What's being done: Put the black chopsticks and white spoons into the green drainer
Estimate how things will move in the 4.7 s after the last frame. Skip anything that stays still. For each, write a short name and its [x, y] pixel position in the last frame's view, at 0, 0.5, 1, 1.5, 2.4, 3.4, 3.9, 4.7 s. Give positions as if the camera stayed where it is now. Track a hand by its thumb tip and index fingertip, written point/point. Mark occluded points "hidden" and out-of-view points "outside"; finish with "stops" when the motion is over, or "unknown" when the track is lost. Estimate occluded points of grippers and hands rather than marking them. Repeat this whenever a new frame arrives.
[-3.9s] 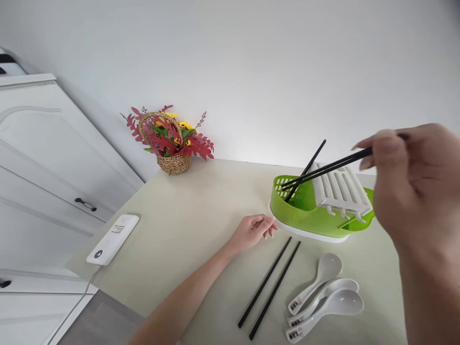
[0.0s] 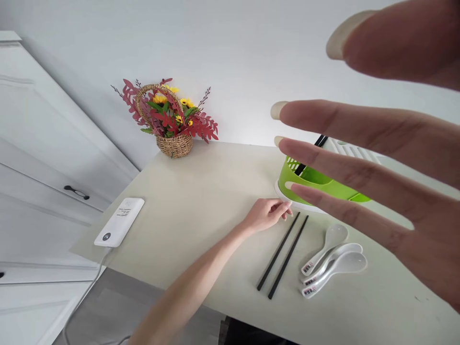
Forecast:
pair of black chopsticks: [284, 254] [284, 254] [281, 251] [254, 208] [285, 196] [285, 197] [346, 119] [302, 142]

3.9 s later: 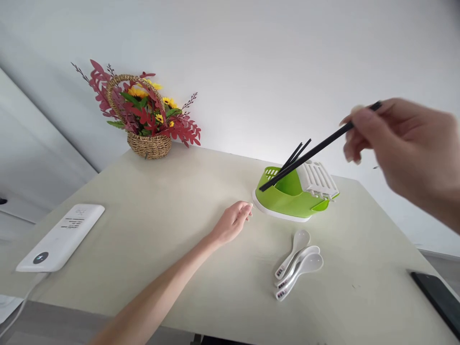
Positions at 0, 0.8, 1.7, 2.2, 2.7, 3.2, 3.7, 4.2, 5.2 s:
pair of black chopsticks: [321, 147] [281, 159] [290, 161] stops
white soup spoon: [300, 271] [300, 271] [300, 271] [300, 271] [300, 271] [300, 271] [301, 281] [316, 278] [294, 189]
left hand: [250, 205]/[254, 213] [252, 207]/[256, 222] [257, 212]/[256, 227] [258, 214]/[257, 226] [258, 214]/[258, 225] [258, 215]/[258, 225] [258, 215]/[257, 225] [257, 217]/[255, 225] [255, 223]/[254, 229]
right hand: [351, 114]/[346, 131] [283, 142]/[289, 154] unknown

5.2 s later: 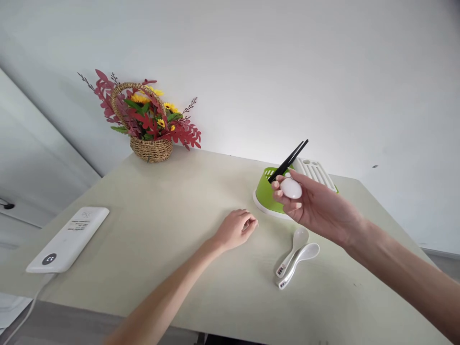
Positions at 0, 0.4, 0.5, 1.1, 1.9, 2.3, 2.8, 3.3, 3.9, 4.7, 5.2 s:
white soup spoon: [290, 188] [295, 196] [295, 198] [294, 197] [288, 192] stops
white soup spoon: [298, 261] [298, 261] [298, 261] [298, 261] [298, 261] [298, 261] [298, 261] [299, 260] [301, 236] [294, 161] [282, 174]
right hand: [286, 175]/[281, 178] [287, 189]/[285, 184] [286, 191]/[285, 186] [287, 192]/[284, 188] [285, 186]/[293, 193] [284, 186]/[296, 197] [314, 233]/[329, 246] [316, 250]/[309, 253] [334, 223]/[325, 227] [316, 149]/[314, 150] [290, 170]/[291, 173]

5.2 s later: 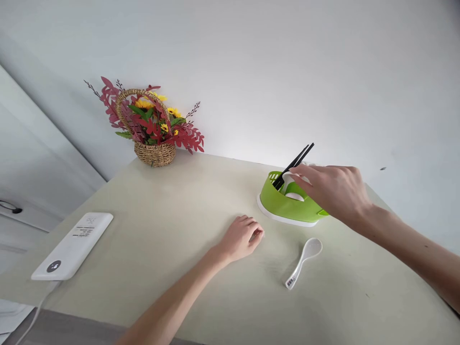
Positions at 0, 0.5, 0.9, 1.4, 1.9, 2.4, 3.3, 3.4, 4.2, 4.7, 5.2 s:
pair of black chopsticks: [295, 165] [295, 165] [295, 165] [295, 165] [295, 165] [295, 165] [295, 165] [295, 165] [295, 165] [295, 165] [321, 165]
white soup spoon: [295, 196] [295, 196] [295, 196] [295, 196] [295, 196] [295, 196] [295, 196] [295, 196] [295, 196] [295, 196] [327, 199]
white soup spoon: [289, 178] [284, 181] [282, 189] [282, 190] [282, 190] [282, 190] [282, 190] [282, 190] [282, 190] [282, 190] [310, 192]
white soup spoon: [303, 260] [303, 260] [303, 260] [303, 260] [303, 260] [304, 260] [295, 168] [288, 171] [271, 179] [273, 179] [300, 181]
green and white drainer: [297, 199] [297, 199] [297, 199] [297, 199] [297, 199] [297, 199] [297, 199] [297, 199] [297, 199] [297, 199] [323, 198]
right hand: [297, 174]/[298, 177] [292, 180]/[291, 183] [288, 190]/[290, 195] [300, 198]/[290, 192] unknown

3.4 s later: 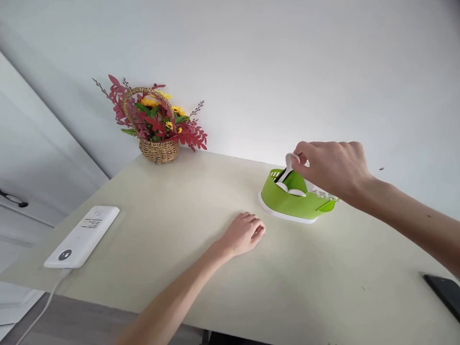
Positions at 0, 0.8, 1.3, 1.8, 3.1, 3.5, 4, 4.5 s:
pair of black chopsticks: [282, 175] [282, 175] [282, 175] [320, 162] [366, 157] stops
white soup spoon: [297, 193] [297, 193] [297, 193] [326, 195] [376, 190] stops
white soup spoon: [282, 187] [282, 187] [282, 187] [309, 188] [358, 184] stops
white soup spoon: [289, 167] [272, 175] [274, 175] [300, 178] [347, 175] stops
green and white drainer: [298, 196] [298, 196] [298, 196] [322, 194] [366, 190] stops
right hand: [295, 155]/[303, 164] [271, 176]/[272, 174] [300, 177]/[300, 159] [334, 180]/[342, 174] [289, 206]/[282, 207] [292, 197]/[286, 201] [289, 198]/[282, 203] [289, 198]/[282, 203]

